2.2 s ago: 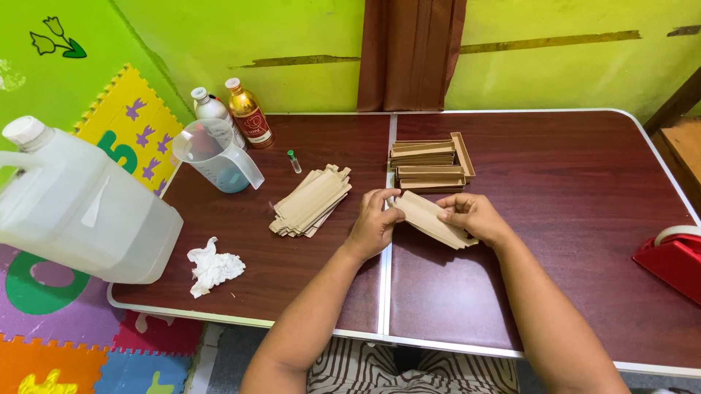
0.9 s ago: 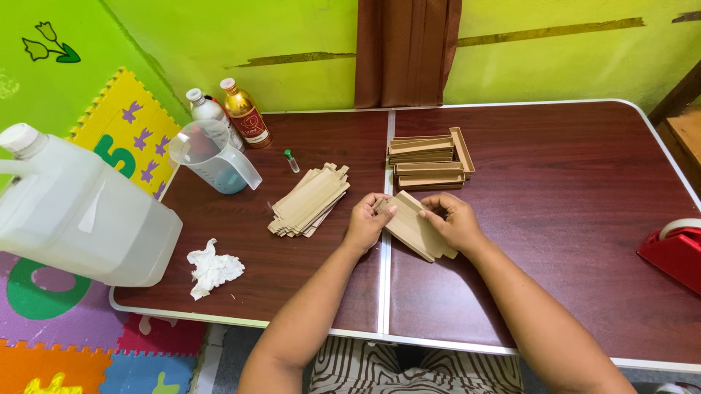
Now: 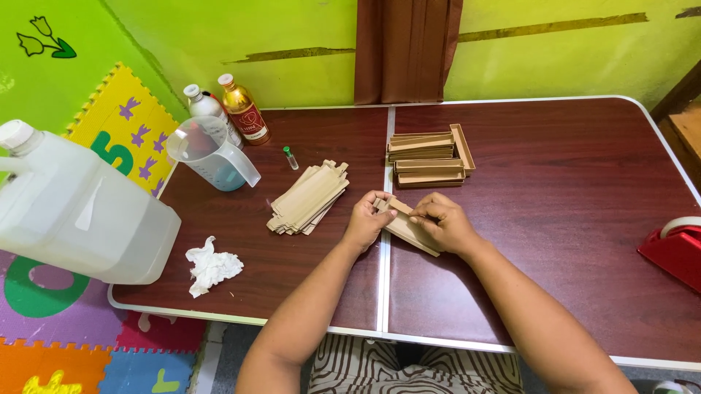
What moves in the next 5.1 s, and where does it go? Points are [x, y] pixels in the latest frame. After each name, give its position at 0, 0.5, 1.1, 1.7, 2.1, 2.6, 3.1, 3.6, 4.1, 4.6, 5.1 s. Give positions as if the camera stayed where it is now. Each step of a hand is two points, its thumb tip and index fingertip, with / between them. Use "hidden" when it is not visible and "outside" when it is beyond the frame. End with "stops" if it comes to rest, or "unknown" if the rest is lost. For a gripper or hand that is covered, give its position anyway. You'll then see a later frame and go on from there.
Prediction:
left hand: [397, 212]/[393, 196] [400, 209]/[393, 200] [393, 202]/[384, 192] [396, 217]/[393, 195] [399, 219]/[399, 197] [402, 214]/[400, 202] [399, 219]/[401, 206] [399, 215]/[403, 207] [402, 213]/[402, 204] [395, 204]/[396, 207] [395, 201]/[396, 202]
right hand: [413, 219]/[411, 215] [412, 222]/[415, 213] [418, 219]/[418, 214] [416, 219]/[414, 199] [415, 220]/[415, 197] [412, 226]/[409, 205] [408, 224]/[402, 214] [405, 227]/[403, 218] [405, 227]/[402, 207] [405, 229]/[406, 206] [404, 232]/[407, 198]

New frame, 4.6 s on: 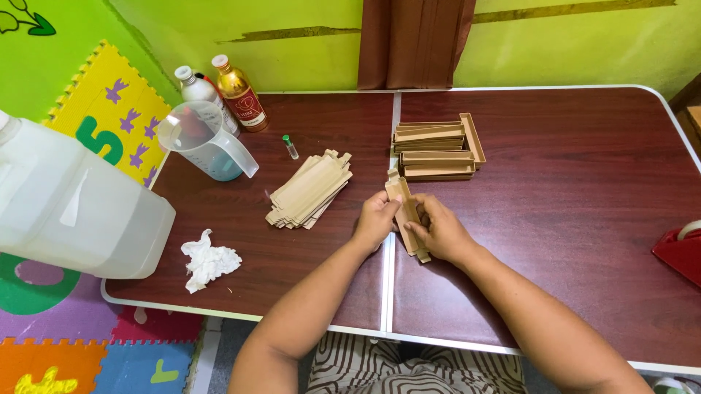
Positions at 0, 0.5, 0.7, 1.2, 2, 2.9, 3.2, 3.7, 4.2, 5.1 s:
brown cardboard tray blank: [407, 217] [406, 218] [407, 220] [406, 224] [404, 221] [404, 213] [405, 212] [405, 211] [405, 213] [393, 196]
left hand: [400, 197]/[402, 201] [400, 195]/[402, 195] [402, 196]/[402, 193] [401, 197]/[405, 198] [395, 197]/[398, 192] [402, 208]/[403, 191] [399, 204]/[403, 193] [401, 203]/[405, 195] [403, 203]/[404, 196] [393, 188]/[394, 185]

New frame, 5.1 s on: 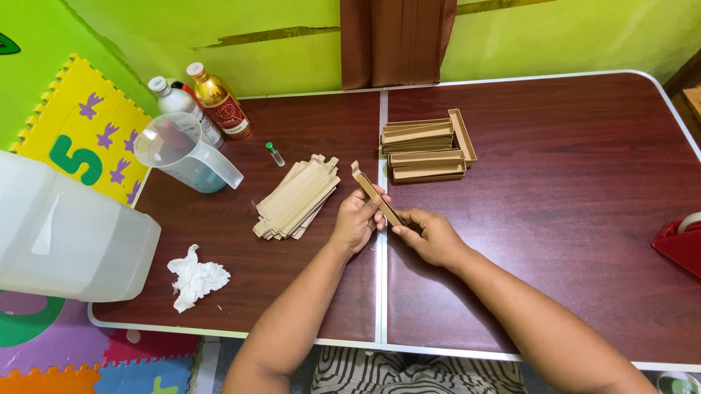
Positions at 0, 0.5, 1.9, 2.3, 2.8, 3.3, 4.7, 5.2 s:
left hand: [381, 194]/[383, 190] [372, 188]/[374, 186] [372, 198]/[367, 192] [370, 193]/[369, 192] [370, 191]/[368, 193] [371, 190]/[372, 191] [384, 196]/[381, 195] [396, 202]/[393, 201]
right hand: [394, 227]/[390, 215] [393, 231]/[390, 209] [421, 203]/[432, 204] [415, 205]/[418, 195] [417, 203]/[426, 192] [418, 204]/[419, 195] [419, 208]/[423, 196] [424, 210]/[422, 200]

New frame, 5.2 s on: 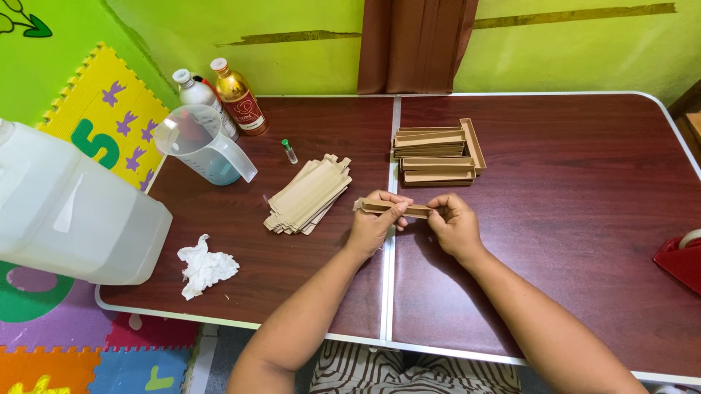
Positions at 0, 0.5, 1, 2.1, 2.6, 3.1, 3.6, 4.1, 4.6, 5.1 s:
brown cardboard tray blank: [395, 209] [399, 210] [397, 214] [405, 206] [405, 207] [405, 207] [405, 206] [410, 211] stops
left hand: [408, 202]/[404, 201] [411, 206]/[407, 203] [409, 209]/[404, 209] [397, 202]/[383, 188] [395, 201]/[386, 184] [395, 201]/[382, 178] [396, 201]/[379, 184] [397, 201]/[390, 190] [390, 199]/[390, 194] [385, 194]/[384, 190]
right hand: [432, 213]/[431, 203] [437, 214]/[431, 205] [403, 239]/[410, 219] [408, 229]/[414, 215] stops

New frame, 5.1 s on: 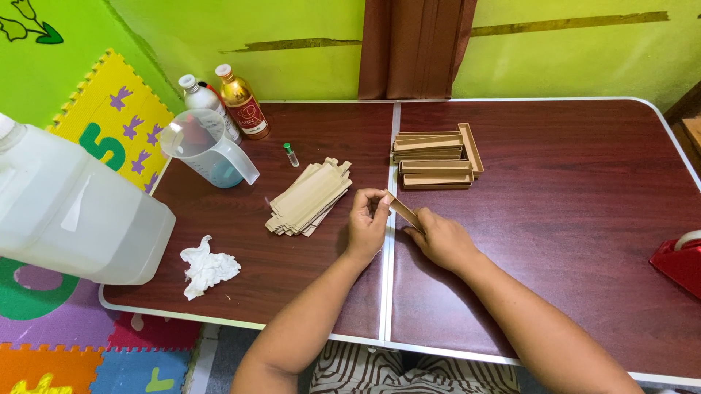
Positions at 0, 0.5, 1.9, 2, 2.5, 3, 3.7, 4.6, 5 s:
brown cardboard tray blank: [407, 214] [406, 215] [399, 218] [400, 217] [409, 210] [410, 210] [407, 204] [409, 192] [411, 193]
left hand: [385, 196]/[384, 193] [383, 200]/[380, 196] [377, 208]/[377, 205] [377, 206]/[379, 202] [382, 199]/[391, 181] [381, 197]/[388, 186] [376, 194]/[381, 181] [373, 191]/[375, 177] [377, 196]/[380, 186]
right hand: [410, 233]/[417, 219] [410, 232]/[417, 222] [417, 231]/[419, 227] [417, 231]/[420, 227] [415, 234]/[422, 223] [415, 231]/[421, 218] [418, 226]/[422, 205] [437, 201]/[441, 189] [440, 200]/[442, 187]

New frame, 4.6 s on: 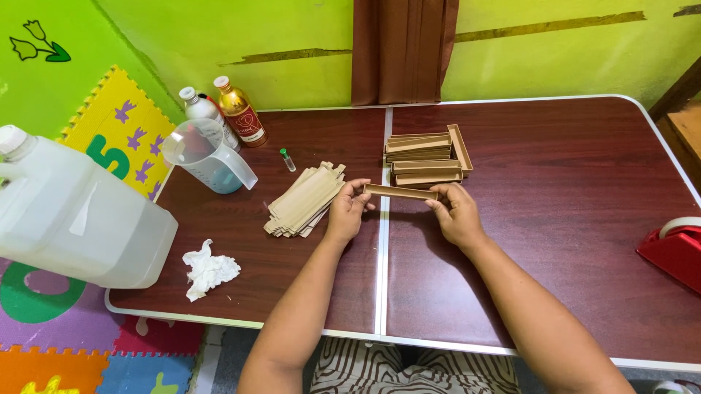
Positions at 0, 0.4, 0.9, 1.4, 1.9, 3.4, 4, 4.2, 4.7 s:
brown cardboard tray blank: [401, 193] [402, 193] [404, 195] [403, 197] [400, 197] [400, 206] stops
left hand: [367, 192]/[368, 179] [370, 198]/[373, 188] [378, 202]/[376, 192] [379, 201]/[381, 194] [378, 201]/[379, 192] [382, 202]/[387, 198] [387, 205]/[388, 203] [387, 205]/[388, 204] [381, 200]/[381, 198]
right hand: [429, 200]/[431, 188] [431, 198]/[433, 186] [431, 200]/[434, 187] [424, 203]/[425, 188] [423, 202]/[424, 189] [413, 206]/[410, 199] [415, 206]/[412, 202] stops

